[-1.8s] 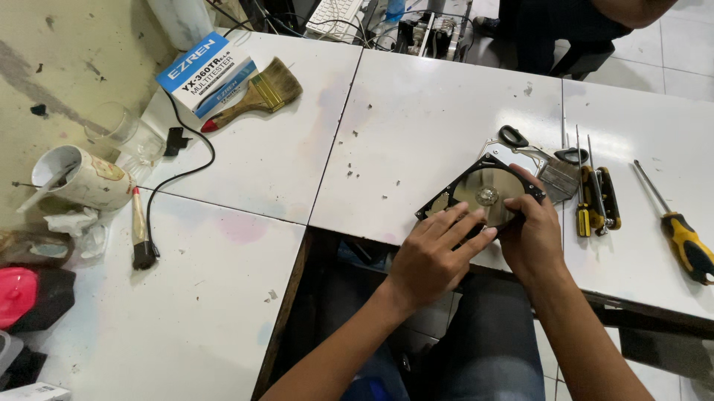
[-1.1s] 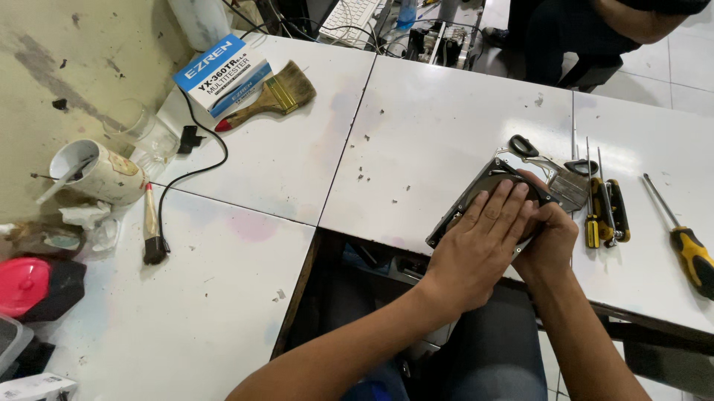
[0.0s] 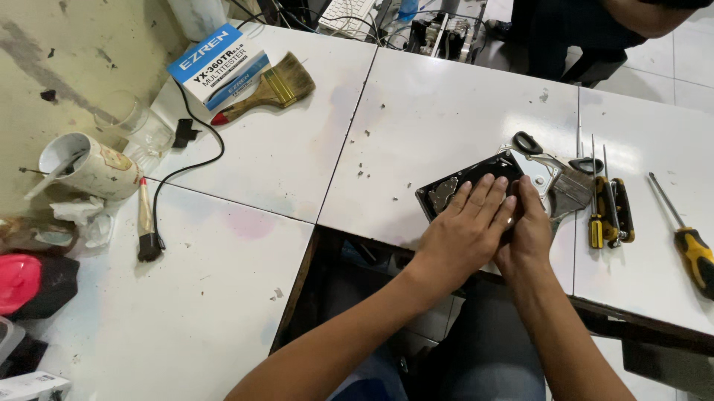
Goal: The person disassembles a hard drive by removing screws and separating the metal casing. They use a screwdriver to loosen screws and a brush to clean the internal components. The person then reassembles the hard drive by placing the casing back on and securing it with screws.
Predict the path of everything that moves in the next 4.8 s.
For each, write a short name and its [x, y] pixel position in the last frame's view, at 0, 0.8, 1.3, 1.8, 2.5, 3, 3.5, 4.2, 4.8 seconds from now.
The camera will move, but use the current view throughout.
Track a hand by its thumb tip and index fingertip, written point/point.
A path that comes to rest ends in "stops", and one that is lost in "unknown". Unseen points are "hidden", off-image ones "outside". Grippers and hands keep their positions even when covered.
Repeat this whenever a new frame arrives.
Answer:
open black hard drive: [477, 200] [488, 201] [485, 202] [487, 203] [493, 204] [491, 208] [495, 209] [499, 208] [492, 214]
left hand: [498, 223]/[516, 197] [510, 228]/[534, 201] [510, 225]/[526, 200] [515, 250]/[523, 234] [476, 236]/[449, 171] [487, 201]/[476, 177] [491, 201]/[481, 166] [484, 198]/[481, 168] [483, 209]/[480, 204]
right hand: [524, 181]/[515, 182] [539, 186]/[526, 188] [534, 191]/[520, 192] [540, 190]/[535, 190] [549, 191]/[539, 185] [546, 201]/[538, 194] [547, 190]/[538, 182] [555, 192]/[551, 180] [536, 187]/[530, 179]

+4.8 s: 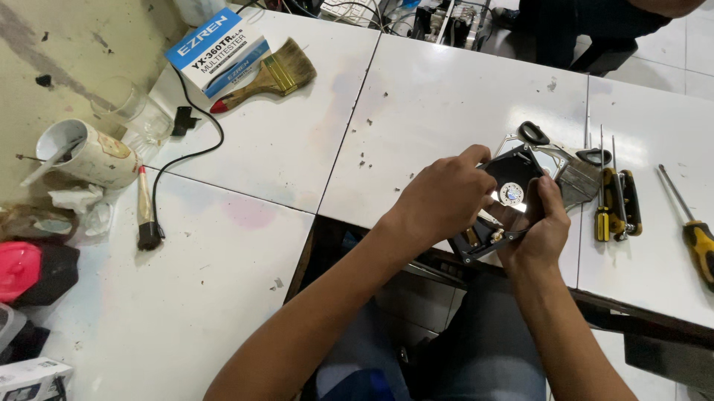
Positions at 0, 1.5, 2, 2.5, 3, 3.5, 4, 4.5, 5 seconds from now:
open black hard drive: [495, 205] [480, 214] [484, 209] [484, 210] [484, 211] [483, 214] stops
left hand: [486, 200]/[484, 194] [457, 194]/[468, 168] [464, 194]/[469, 161] [462, 192]/[469, 163] [460, 196]/[465, 166] [457, 200]/[471, 176] [456, 197]/[466, 176] stops
right hand: [541, 177]/[535, 169] [493, 206]/[486, 186] [488, 198]/[491, 181] [499, 202]/[485, 179] [490, 193]/[496, 191] [500, 211]/[490, 184] [508, 210]/[487, 192] [496, 211]/[490, 190] [506, 220]/[474, 204]

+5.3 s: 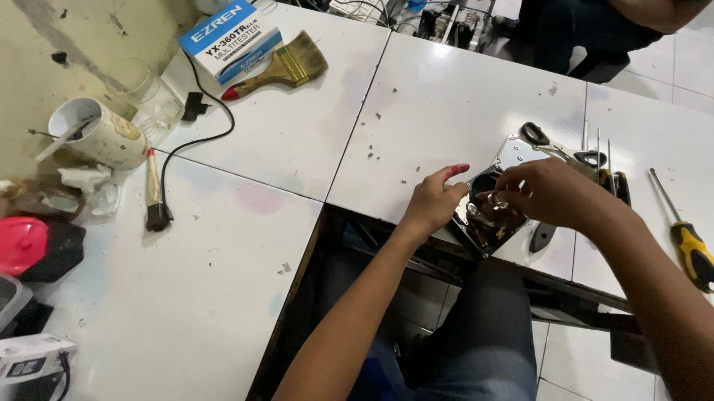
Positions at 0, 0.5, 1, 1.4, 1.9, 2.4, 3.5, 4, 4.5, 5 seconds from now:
right hand: [504, 195]/[496, 196] [508, 192]/[509, 193] [505, 200]/[501, 193] [493, 186]/[529, 212] [507, 192]/[528, 204] [513, 206]/[498, 198] [523, 194]/[511, 186] [492, 218]/[491, 201] [523, 191]/[506, 178] [525, 199]/[497, 197]

